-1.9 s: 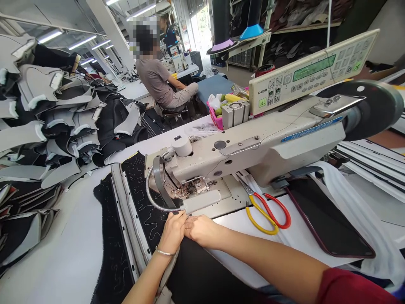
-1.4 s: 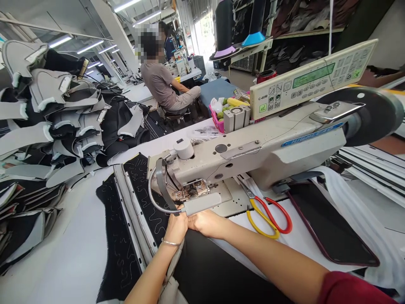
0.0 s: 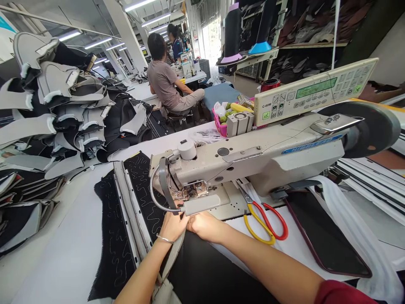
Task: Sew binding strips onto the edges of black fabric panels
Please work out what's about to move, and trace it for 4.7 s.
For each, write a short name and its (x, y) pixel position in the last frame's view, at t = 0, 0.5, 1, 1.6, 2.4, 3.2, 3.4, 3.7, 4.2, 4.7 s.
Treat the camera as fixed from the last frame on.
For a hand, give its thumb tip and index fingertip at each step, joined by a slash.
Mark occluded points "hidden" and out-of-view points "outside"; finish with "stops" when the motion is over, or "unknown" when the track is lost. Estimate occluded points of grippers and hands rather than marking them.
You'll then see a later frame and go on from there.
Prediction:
red and yellow handled scissors: (259, 215) (259, 215) (259, 215) (259, 215) (258, 208) (216, 227) (216, 226) (215, 225) (214, 232) (214, 232)
black fabric panel with gray trim: (149, 247) (145, 243) (146, 237) (149, 226) (150, 234) (149, 238) stops
left hand: (184, 211)/(187, 211) (183, 206)/(187, 208) (182, 209)/(185, 210) (182, 207)/(186, 207) (183, 206)/(186, 208) (181, 204)/(183, 206) (180, 205)/(184, 206) (182, 206)/(185, 205) (181, 206)/(184, 206) (181, 204)/(182, 204)
right hand: (192, 226)/(195, 232) (190, 227)/(194, 232) (190, 226)/(192, 231) (197, 230)/(189, 233) (267, 219)/(260, 199) (217, 237)/(205, 224) (216, 236)/(205, 223) (214, 234)/(205, 222) (212, 239)/(201, 227) (212, 239)/(201, 224)

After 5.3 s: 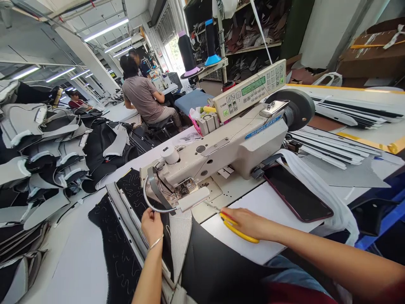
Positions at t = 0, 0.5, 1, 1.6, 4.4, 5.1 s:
red and yellow handled scissors: (230, 222) (244, 195) stops
black fabric panel with gray trim: (158, 258) (156, 254) (154, 253) (155, 251) (152, 250) (155, 247)
white binding strip with black edge: hidden hidden hidden hidden (253, 214) (239, 241)
left hand: (156, 212)/(157, 207) (187, 228)/(191, 219) (183, 232)/(186, 215) (182, 228)/(192, 216) (237, 262)/(228, 234) (226, 238)/(228, 247)
right hand: (232, 225)/(223, 218) (221, 222)/(218, 225) (202, 241)/(200, 249) (198, 240)/(201, 245) (313, 206)/(317, 211) (219, 232)/(217, 231)

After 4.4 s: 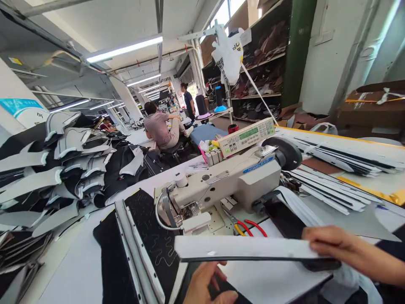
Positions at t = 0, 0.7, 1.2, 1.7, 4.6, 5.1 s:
black fabric panel with gray trim: (155, 266) (155, 268) (156, 271) (159, 282) (161, 265) (155, 275)
white binding strip with black edge: (253, 249) (238, 277) (267, 271) hidden hidden hidden
left hand: (233, 294)/(227, 266) (225, 271)/(228, 287) (211, 269)/(212, 288) (195, 261)/(195, 255) (194, 251)/(196, 265) (183, 263)/(191, 250)
right hand: (308, 245)/(316, 254) (219, 262)/(217, 262) (222, 257)/(224, 257) (201, 270)/(201, 269) unknown

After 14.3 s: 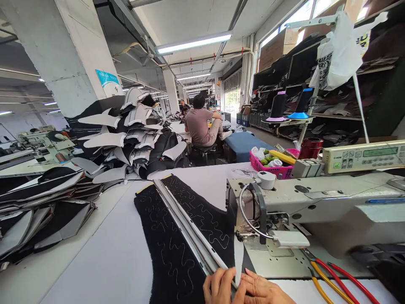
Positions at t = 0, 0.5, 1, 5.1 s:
black fabric panel with gray trim: (199, 253) (200, 252) (202, 251) (177, 264)

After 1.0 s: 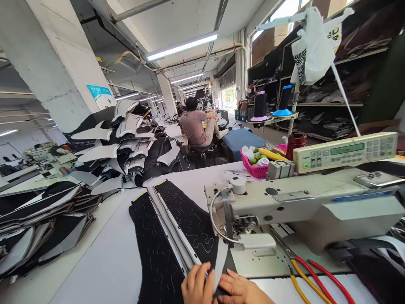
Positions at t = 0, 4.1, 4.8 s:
black fabric panel with gray trim: (184, 255) (162, 269) (168, 255)
left hand: (212, 283)/(215, 267) outside/(197, 292) (262, 276)/(247, 251)

